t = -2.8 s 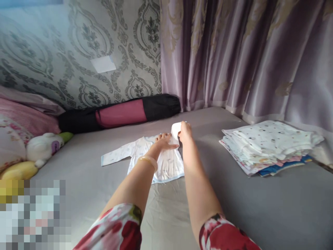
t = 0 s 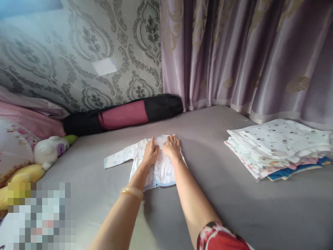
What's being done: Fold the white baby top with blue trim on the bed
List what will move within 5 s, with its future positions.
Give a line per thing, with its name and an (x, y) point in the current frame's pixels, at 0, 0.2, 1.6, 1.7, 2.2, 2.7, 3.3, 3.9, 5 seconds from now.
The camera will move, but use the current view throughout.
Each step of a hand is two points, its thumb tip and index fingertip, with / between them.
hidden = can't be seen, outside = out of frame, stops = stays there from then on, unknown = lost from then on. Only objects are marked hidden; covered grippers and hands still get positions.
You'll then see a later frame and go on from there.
right hand: (166, 143)/(169, 136) (171, 142)/(175, 135) (135, 157)/(136, 150) (135, 157)/(136, 151) (141, 147)/(139, 143) (160, 134)/(155, 139) (165, 141)/(164, 140) (159, 141)/(157, 137) (159, 145)/(157, 139)

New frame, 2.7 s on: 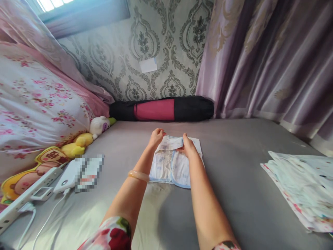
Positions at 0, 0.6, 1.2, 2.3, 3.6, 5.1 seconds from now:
left hand: (163, 131)/(166, 132) (169, 145)/(168, 139) (175, 143)/(174, 138) (175, 146)/(175, 140) (177, 148)/(178, 140) unknown
right hand: (184, 135)/(178, 139) (188, 143)/(186, 142) (181, 142)/(180, 137) (180, 146)/(180, 140) (181, 146)/(179, 140) (174, 175)/(174, 160)

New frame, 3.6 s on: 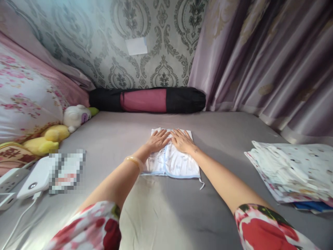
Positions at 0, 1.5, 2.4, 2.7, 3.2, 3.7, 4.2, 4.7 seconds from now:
white baby top with blue trim: (171, 153) (171, 153) (169, 156) (170, 157) (170, 156) (169, 156) (170, 150) (171, 138)
right hand: (173, 138)/(171, 131) (167, 166)/(166, 152) (199, 180)/(195, 181) (205, 180)/(196, 182) (205, 178)/(195, 180) (199, 173)/(191, 172) (195, 158)/(191, 157) (192, 133)/(190, 129)

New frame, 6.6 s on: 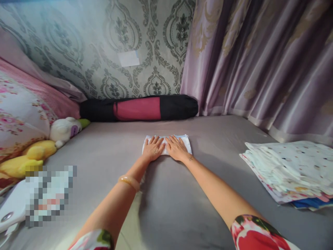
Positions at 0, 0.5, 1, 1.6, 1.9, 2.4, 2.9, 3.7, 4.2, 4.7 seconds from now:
left hand: (164, 144)/(163, 139) (157, 144)/(155, 138) (158, 143)/(156, 137) (160, 144)/(158, 138) (163, 142)/(162, 137) (166, 145)/(165, 139) (150, 148)/(150, 142) (147, 148)/(149, 143) (145, 144)/(147, 141) (142, 142)/(146, 138)
right hand: (168, 144)/(166, 138) (175, 143)/(176, 137) (176, 142)/(176, 135) (173, 144)/(174, 138) (171, 143)/(171, 137) (171, 144)/(169, 139) (161, 143)/(161, 137) (155, 144)/(157, 138) (149, 142)/(150, 135) (145, 144)/(146, 137)

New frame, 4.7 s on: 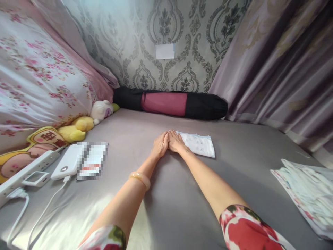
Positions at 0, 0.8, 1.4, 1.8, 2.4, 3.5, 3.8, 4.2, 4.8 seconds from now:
white baby top with blue trim: (190, 143) (190, 143) (190, 143) (190, 143) (190, 143) (190, 143) (193, 144) (199, 152) (196, 176)
left hand: (167, 135)/(169, 132) (175, 145)/(174, 138) unknown
right hand: (168, 137)/(169, 131) (180, 141)/(178, 136) (186, 141)/(184, 136) (195, 141)/(196, 135) (201, 141)/(196, 140) (201, 141)/(201, 137) (209, 140)/(207, 136) (225, 152)/(216, 148) (233, 191)/(213, 187)

